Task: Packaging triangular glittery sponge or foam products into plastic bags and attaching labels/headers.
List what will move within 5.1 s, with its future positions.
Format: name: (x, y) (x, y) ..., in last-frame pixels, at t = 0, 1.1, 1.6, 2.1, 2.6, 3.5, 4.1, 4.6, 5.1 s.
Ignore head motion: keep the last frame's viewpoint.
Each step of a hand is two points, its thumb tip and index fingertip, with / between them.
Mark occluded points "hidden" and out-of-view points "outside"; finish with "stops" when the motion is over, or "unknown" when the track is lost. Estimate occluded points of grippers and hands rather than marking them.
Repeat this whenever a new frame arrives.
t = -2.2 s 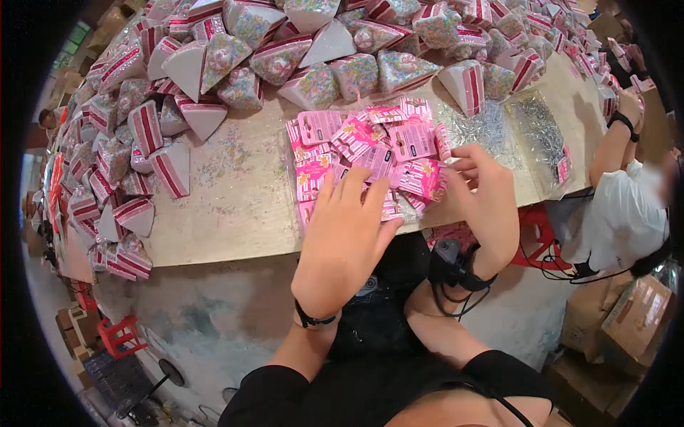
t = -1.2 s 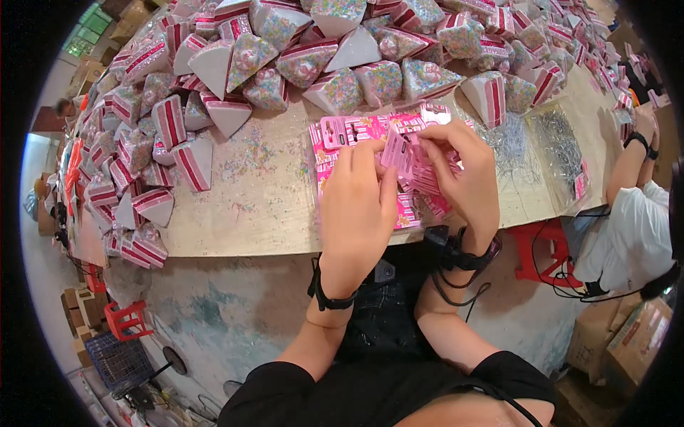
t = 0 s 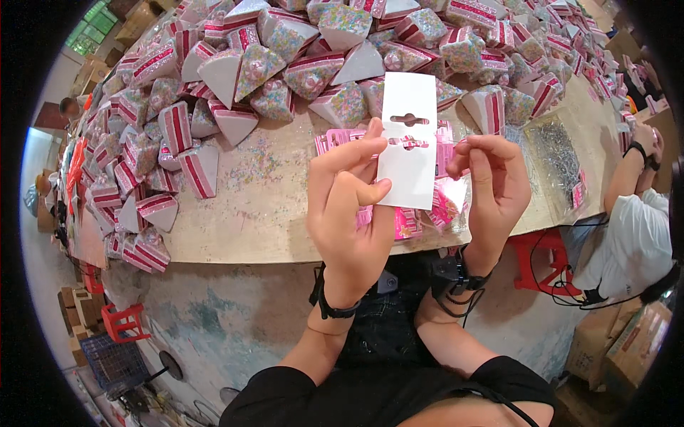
pink header card with white back: (407, 140) (561, 115) (596, 122) stops
pink header card with white back: hidden hidden hidden hidden hidden (385, 163) (367, 152) (385, 154) (380, 187)
left hand: (382, 180)/(378, 195) (365, 177)/(346, 154) (336, 171)/(327, 155) (378, 205)/(386, 165) (394, 212)/(386, 159) (373, 169)/(364, 163) (354, 157)/(345, 154) (362, 161)/(353, 155) (360, 183)/(366, 161)
right hand: (475, 150)/(471, 139) (559, 152)/(556, 153) (574, 142)/(572, 140) (404, 188)/(401, 169) (434, 224)/(437, 209) (410, 203)/(420, 188) (402, 184)/(410, 178) (388, 204)/(393, 190) (391, 199)/(392, 185)

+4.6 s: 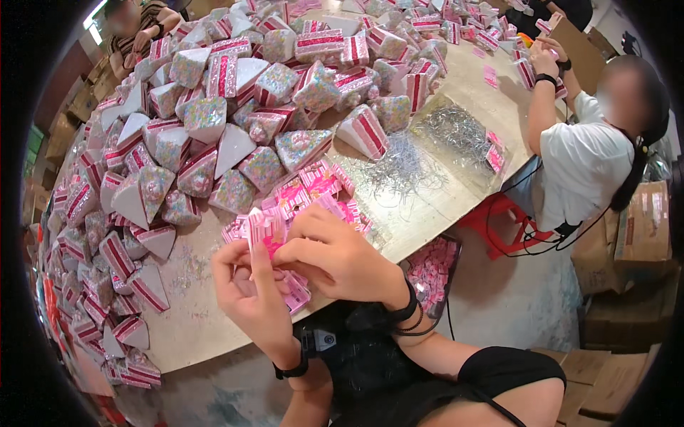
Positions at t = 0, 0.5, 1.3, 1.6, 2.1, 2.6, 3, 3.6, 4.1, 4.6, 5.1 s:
pink header card with white back: (267, 231) (269, 262) (293, 292) (297, 286) (293, 301) (293, 303) (280, 282) (264, 253) (253, 231) stops
glittery foam cake slice: (149, 288) (149, 288) (149, 288) (149, 288) (149, 288) (149, 288) (149, 288) (149, 288) (148, 288) (156, 263) (260, 262)
left hand: (252, 245)/(246, 241) (255, 266)/(254, 244) (287, 271)/(285, 273) (292, 271)/(290, 273) (303, 319)/(308, 304) (280, 301)/(284, 302) (303, 327)/(307, 343) (289, 305)/(270, 301) (160, 285)/(124, 284) (146, 292)/(157, 281) (237, 298)/(265, 290)
right hand: (291, 270)/(286, 258) (291, 265)/(286, 253) (305, 274)/(298, 278) (307, 272)/(307, 273) (316, 315)/(307, 312) (301, 302)/(292, 291) (317, 333)/(303, 327) (298, 312)/(293, 302) (327, 250)/(323, 245) (326, 255)/(325, 246) (305, 266)/(302, 257)

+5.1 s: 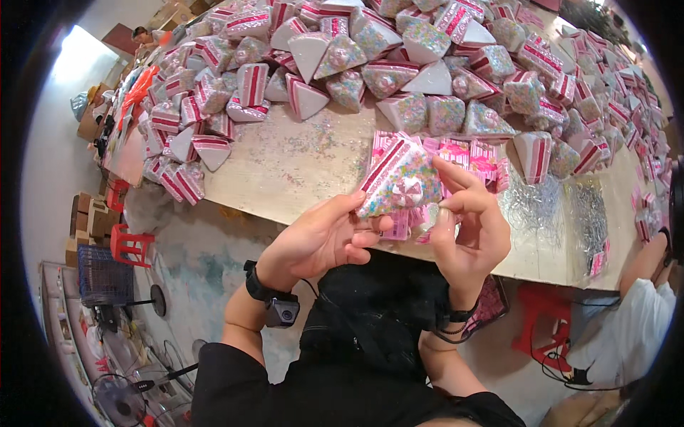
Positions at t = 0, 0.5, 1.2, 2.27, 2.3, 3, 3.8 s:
glittery foam cake slice: (400, 178) (402, 187) (398, 192) (377, 197) (378, 200) (391, 252) (436, 263)
left hand: (353, 189)/(382, 202) (366, 204)/(385, 226) (374, 216)/(394, 229) (380, 239)/(391, 256) (379, 242)/(390, 258) (379, 286)/(418, 273) (364, 220)/(359, 202)
right hand: (438, 210)/(446, 200) (439, 210)/(448, 199) (442, 213)/(450, 200) (435, 231)/(433, 208) (435, 235)/(433, 212) (428, 264)/(429, 253) (485, 259)/(480, 260)

